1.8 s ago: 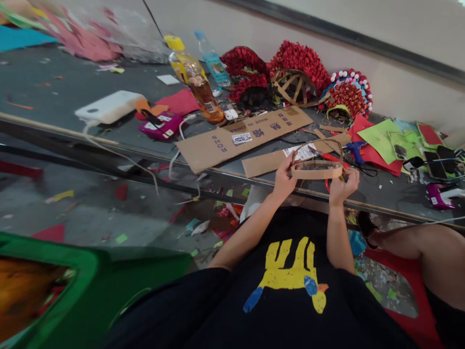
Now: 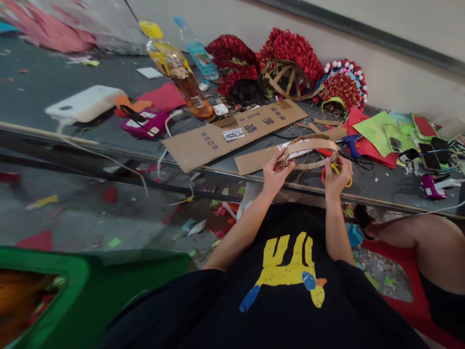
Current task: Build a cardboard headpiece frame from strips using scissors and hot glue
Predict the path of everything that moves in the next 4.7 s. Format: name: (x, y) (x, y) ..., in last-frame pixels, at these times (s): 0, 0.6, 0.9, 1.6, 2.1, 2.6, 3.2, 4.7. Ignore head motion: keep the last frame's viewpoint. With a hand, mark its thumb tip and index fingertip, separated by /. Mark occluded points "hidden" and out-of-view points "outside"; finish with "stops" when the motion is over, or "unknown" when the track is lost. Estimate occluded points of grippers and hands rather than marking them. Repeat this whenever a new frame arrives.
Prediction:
left hand: (294, 164)/(288, 150) (295, 169)/(288, 150) (294, 169)/(288, 151) (285, 162)/(279, 145) (282, 159)/(278, 145) (287, 164)/(281, 147) (288, 166)/(284, 148) (283, 158)/(279, 144)
right hand: (329, 158)/(334, 158) (331, 158)/(335, 159) (332, 159)/(334, 164) (323, 161)/(330, 160) (320, 161)/(330, 162) (327, 161)/(332, 158) (328, 160)/(331, 162) (320, 161)/(326, 160)

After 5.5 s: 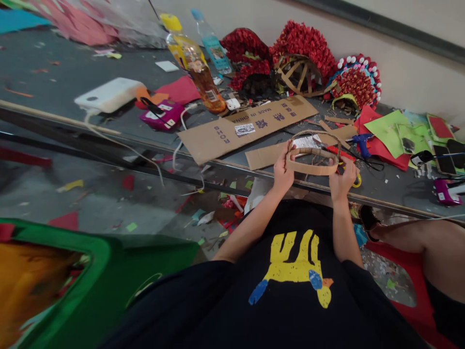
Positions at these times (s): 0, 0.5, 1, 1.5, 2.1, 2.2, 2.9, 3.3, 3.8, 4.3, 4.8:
cardboard strip ring frame: (315, 154) (322, 159) (322, 161) (319, 157) (307, 147) (308, 147) (313, 149) (324, 145) (321, 138) (318, 138) (319, 131)
left hand: (294, 156)/(291, 140) (301, 166)/(296, 148) (301, 167)/(296, 149) (298, 164)/(292, 146) (292, 149)/(291, 144) (292, 149)/(293, 145) (296, 152)/(297, 149) (297, 156)/(300, 150) (291, 143)/(296, 140) (297, 129)/(300, 125) (296, 127)/(297, 127)
right hand: (332, 160)/(338, 159) (340, 159)/(343, 159) (341, 160)/(341, 162) (338, 159)/(340, 158) (325, 164)/(334, 158) (327, 166)/(334, 160) (333, 162)/(338, 157) (340, 156)/(346, 153) (357, 152)/(344, 147) (341, 136)/(339, 134) (337, 139)/(337, 133)

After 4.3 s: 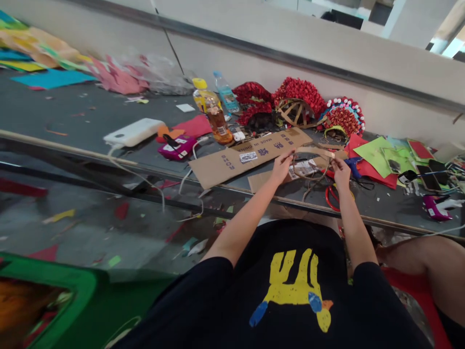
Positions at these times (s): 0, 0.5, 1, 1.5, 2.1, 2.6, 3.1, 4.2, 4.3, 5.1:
cardboard strip ring frame: (312, 162) (313, 156) (313, 156) (314, 156) (310, 152) (309, 144) (300, 142) (309, 150) stops
red and yellow handled scissors: (333, 192) (333, 192) (333, 192) (333, 192) (333, 192) (334, 188) (334, 188) (342, 158) stops
left hand: (294, 155)/(296, 151) (292, 153)/(294, 153) (292, 154)/(294, 154) (295, 154)/(295, 155) (294, 151)/(296, 158) (298, 156)/(298, 157) (295, 160)/(301, 156) (298, 167)/(307, 166) stops
right hand: (332, 159)/(331, 157) (330, 162)/(329, 157) (331, 162)/(331, 156) (332, 161)/(332, 158) (334, 188)/(336, 187) (334, 191)/(339, 189) (337, 197)/(341, 188) (344, 168)/(351, 158) stops

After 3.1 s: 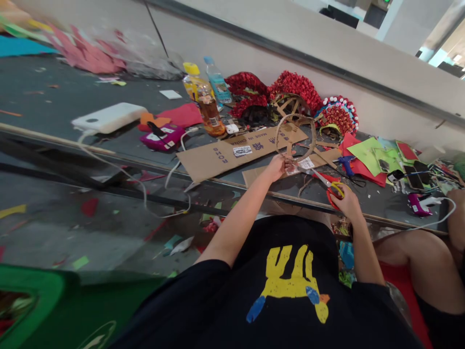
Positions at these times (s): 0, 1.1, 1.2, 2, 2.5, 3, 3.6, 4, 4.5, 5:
cardboard strip ring frame: (296, 139) (305, 147) (305, 147) (305, 149) (306, 150) (306, 150) (303, 147) (305, 155) (299, 156) (297, 151)
red and yellow handled scissors: (329, 184) (339, 156) (339, 157) (340, 155) (339, 157) (339, 159) (344, 161) (346, 166) (343, 174) (333, 176)
left hand: (291, 156)/(296, 153) (294, 163)/(302, 163) (293, 164)/(302, 163) (292, 167)/(302, 164) (294, 166)/(302, 164) (292, 166)/(302, 164) (298, 162)/(296, 152) (291, 157)/(291, 148) (300, 159)/(299, 151) (311, 162)/(311, 162)
right hand: (331, 194)/(334, 185) (338, 166)/(345, 156) (337, 166)/(345, 156) (337, 165)/(344, 155) (335, 165)/(341, 157) (336, 166)/(342, 159) (341, 170)/(347, 163) (341, 175)/(350, 167) (336, 181)/(347, 174) (330, 183)/(338, 176)

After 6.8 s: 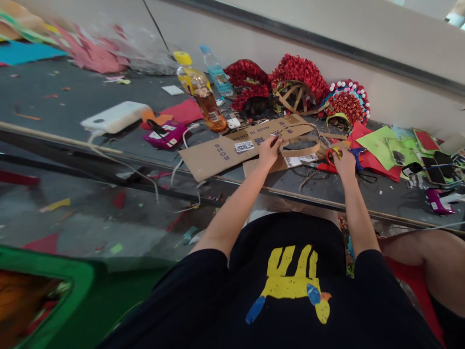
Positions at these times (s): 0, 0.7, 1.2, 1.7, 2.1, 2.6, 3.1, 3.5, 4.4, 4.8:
cardboard strip ring frame: (299, 141) (308, 155) (319, 150) (324, 144) (313, 140) (304, 144) (313, 140) (312, 141) (306, 147) (307, 154)
blue hot glue gun: (357, 154) (357, 154) (357, 154) (357, 154) (357, 154) (357, 154) (357, 154) (357, 154) (356, 154) (373, 155)
left hand: (282, 138)/(284, 141) (289, 142)/(290, 144) (289, 142)/(291, 147) (294, 151)/(294, 153) (303, 163)/(302, 156) (309, 167)/(309, 164) (308, 167)/(307, 163) (306, 166)/(308, 167) (303, 165)/(303, 165) (297, 170)/(296, 167)
right hand: (333, 152)/(336, 151) (328, 154)/(328, 151) (336, 152)/(338, 146) (338, 151)/(341, 145) (320, 160)/(323, 157) (308, 167)/(311, 162) (312, 164)/(313, 163) (313, 165)/(313, 165) (355, 163)/(363, 160) (372, 163)/(384, 156)

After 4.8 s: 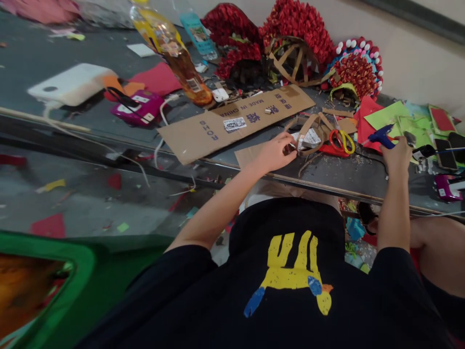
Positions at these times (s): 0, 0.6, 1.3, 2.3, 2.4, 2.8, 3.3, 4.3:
blue hot glue gun: (383, 137) (349, 149) (314, 146) (310, 142) stops
right hand: (380, 146)/(394, 138) (352, 156)/(340, 162) (316, 149)/(315, 164) (310, 146)/(313, 161) stops

